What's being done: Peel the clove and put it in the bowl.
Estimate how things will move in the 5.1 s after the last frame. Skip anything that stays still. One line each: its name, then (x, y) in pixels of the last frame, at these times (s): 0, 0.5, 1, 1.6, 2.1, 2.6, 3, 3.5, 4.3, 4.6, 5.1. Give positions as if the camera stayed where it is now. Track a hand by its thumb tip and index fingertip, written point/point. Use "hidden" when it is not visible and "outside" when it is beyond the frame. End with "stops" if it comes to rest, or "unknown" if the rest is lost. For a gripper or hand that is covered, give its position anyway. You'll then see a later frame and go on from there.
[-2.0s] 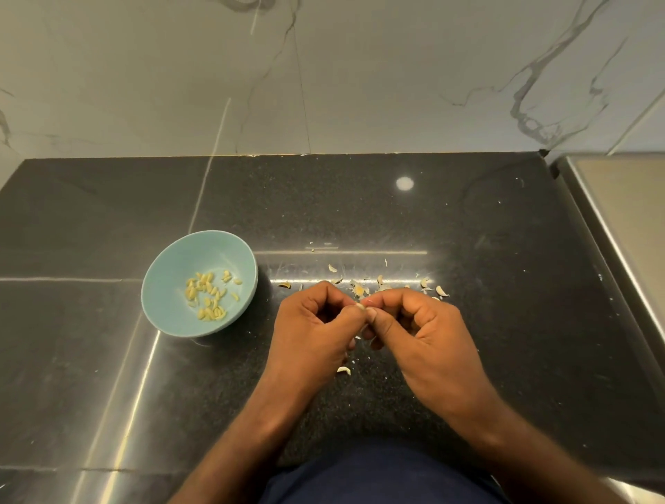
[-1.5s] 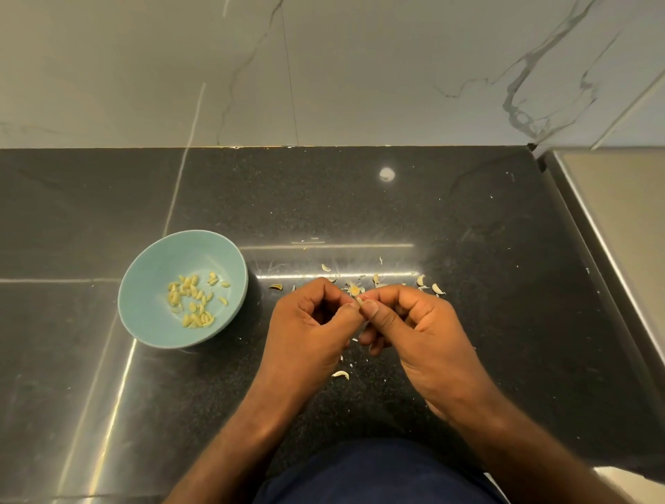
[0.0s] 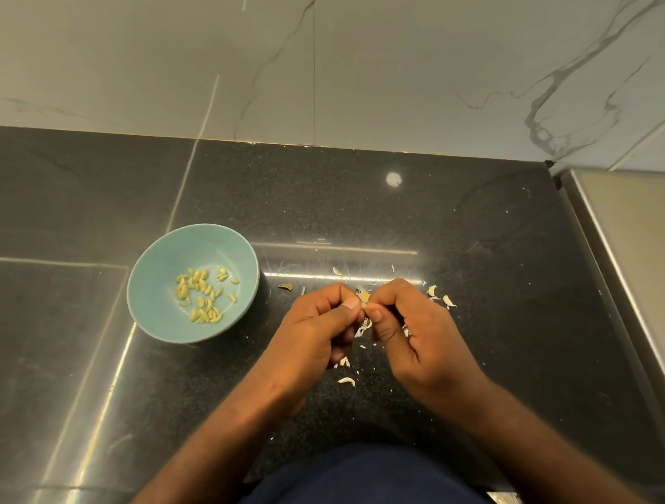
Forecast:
small garlic clove: (363, 304) (363, 313) (362, 316) (352, 315) hidden hidden hidden hidden hidden hidden hidden
left hand: (356, 300)/(359, 328) (355, 302)/(362, 314) (356, 304)/(362, 329) (351, 308)/(366, 329) (293, 285)/(308, 316) (225, 287)/(234, 306) (364, 343)/(366, 340) (361, 331)/(365, 343) (191, 284)/(199, 281) (216, 301)/(219, 292) (331, 366)/(337, 358)
right hand: (371, 306)/(367, 313) (369, 317)/(363, 320) (381, 316)/(379, 337) (355, 320)/(348, 312) (381, 295)/(377, 331) (362, 314)/(362, 338) (364, 322)/(365, 357) (373, 300)/(371, 327) (380, 310)/(367, 307) (388, 308)/(377, 329) (353, 385)/(351, 371)

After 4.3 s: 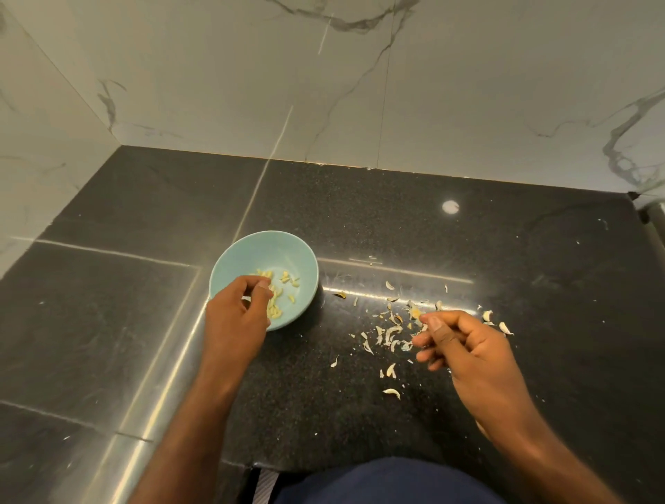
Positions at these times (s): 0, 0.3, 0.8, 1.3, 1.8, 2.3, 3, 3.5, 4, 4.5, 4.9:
curved pale garlic clove: (392, 392) (392, 392) (392, 392) (399, 371) (408, 344) (402, 331) (397, 320) (397, 327) (391, 346) (393, 340) (395, 335)
left hand: (262, 280)/(269, 278) (282, 297)/(285, 288) (377, 374)/(384, 368) (388, 388)/(394, 380) (402, 350)/(412, 335) (396, 336)/(404, 324) (390, 324)/(398, 327) (395, 333)/(400, 332) (393, 347)/(391, 360) (377, 321)/(384, 331) (397, 343)/(402, 338)
right hand: (432, 323)/(419, 319) (441, 320)/(428, 340) (398, 397)/(397, 383) (392, 385)/(389, 384) (407, 344)/(406, 340) (399, 329)/(403, 334) (431, 317)/(429, 306) (402, 335)/(397, 330) (398, 341)/(392, 348) (406, 334)/(399, 324) (403, 337)/(395, 336)

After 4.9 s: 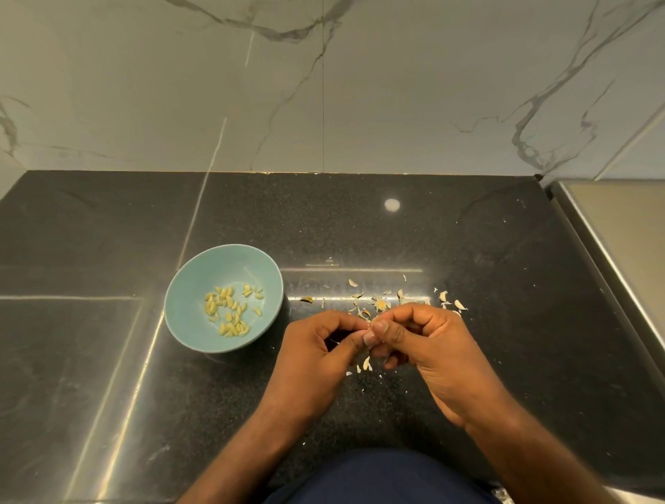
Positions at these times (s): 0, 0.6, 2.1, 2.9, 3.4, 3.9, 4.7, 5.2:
curved pale garlic clove: (370, 326) (367, 325) (349, 324) (358, 318) (360, 319) (361, 321) (362, 326) (365, 315)
left hand: (373, 334)/(377, 328) (365, 328)/(368, 343) (344, 311)/(352, 346) (349, 311)/(351, 337) (358, 321)/(356, 339) (357, 303)/(358, 344) (361, 313)/(355, 346) (363, 309)/(363, 345)
right hand: (378, 327)/(371, 328) (372, 336)/(364, 336) (354, 324)/(350, 327) (379, 304)/(376, 315) (362, 327)/(353, 325) (377, 323)/(364, 317) (364, 330)/(368, 347) (364, 321)/(375, 359)

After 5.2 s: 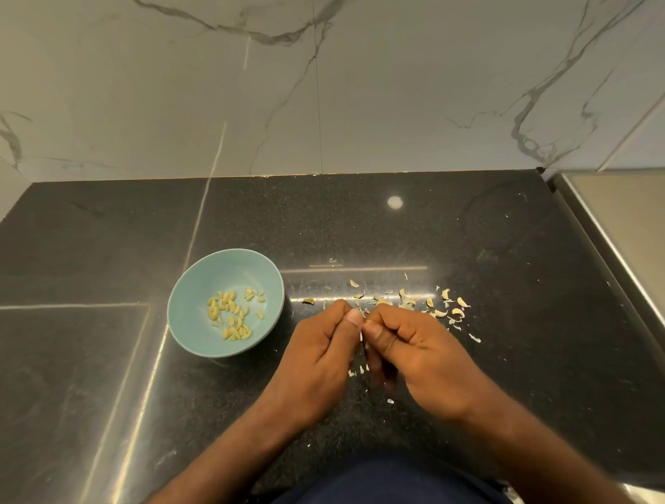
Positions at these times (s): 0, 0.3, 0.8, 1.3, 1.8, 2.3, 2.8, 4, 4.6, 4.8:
left hand: (361, 310)/(361, 346) (354, 306)/(355, 347) (370, 313)/(365, 345) (354, 302)/(362, 341) (362, 300)/(370, 339) (359, 299)/(372, 342) (367, 302)/(370, 338) (364, 302)/(371, 332) (376, 322)/(378, 326) (371, 306)/(364, 337)
right hand: (362, 323)/(374, 360) (365, 326)/(359, 330) (372, 309)/(380, 352) (367, 312)/(362, 326) (383, 313)/(378, 303) (373, 323)/(360, 311) (372, 319)/(369, 336) (393, 306)/(388, 293) (373, 313)/(383, 348) (375, 314)/(380, 347)

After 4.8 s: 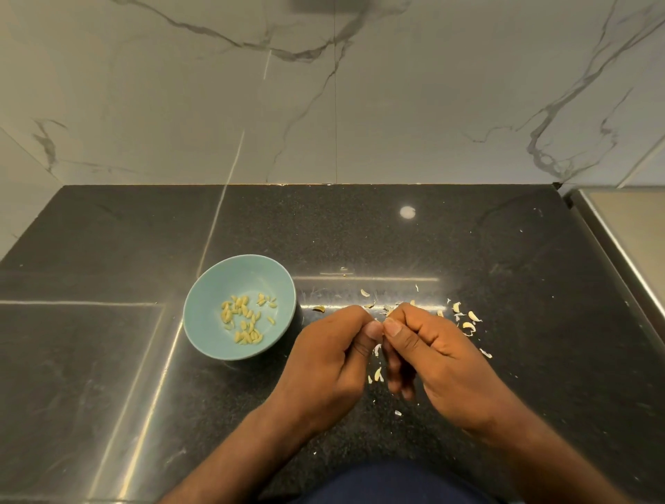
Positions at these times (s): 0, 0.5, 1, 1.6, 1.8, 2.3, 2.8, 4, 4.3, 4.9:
curved pale garlic clove: (382, 326) (379, 330) (386, 321) (401, 351) (401, 364) (438, 372) (451, 360) (416, 353) (406, 346) (409, 327)
left hand: (382, 316)/(374, 347) (377, 315)/(375, 350) (384, 315)/(387, 339) (396, 339)/(402, 361) (399, 352)/(397, 375) (431, 354)/(435, 378) (447, 349)/(449, 365) (425, 355)/(422, 359) (398, 342)/(404, 352) (408, 334)/(412, 323)
right hand: (386, 325)/(389, 358) (385, 329)/(381, 335) (394, 329)/(382, 310) (415, 357)/(406, 348) (411, 375)/(407, 368) (446, 391)/(446, 386) (486, 381)/(498, 382) (424, 357)/(418, 346) (418, 352)/(408, 340) (422, 332)/(410, 328)

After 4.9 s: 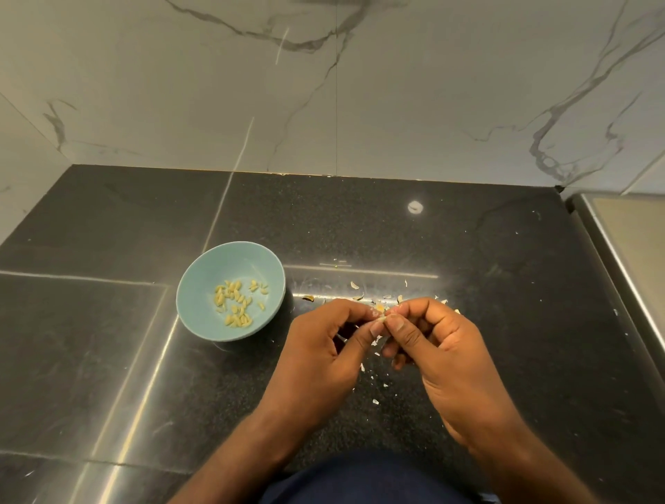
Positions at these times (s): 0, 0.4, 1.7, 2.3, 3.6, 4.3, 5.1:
curved pale garlic clove: (381, 320) (373, 327) (371, 324) (389, 314) (359, 336) (375, 342) (381, 340)
left hand: (381, 326)/(386, 316) (373, 326)/(362, 341) (370, 308)/(373, 339) (354, 298)/(359, 318) (350, 331)/(364, 339) (367, 346)/(370, 333) (373, 344)/(377, 330)
right hand: (392, 325)/(383, 321) (373, 335)/(369, 337) (376, 326)/(370, 338) (389, 321)/(385, 311) (363, 346)/(357, 340) (377, 346)/(374, 349) (380, 345)/(384, 355)

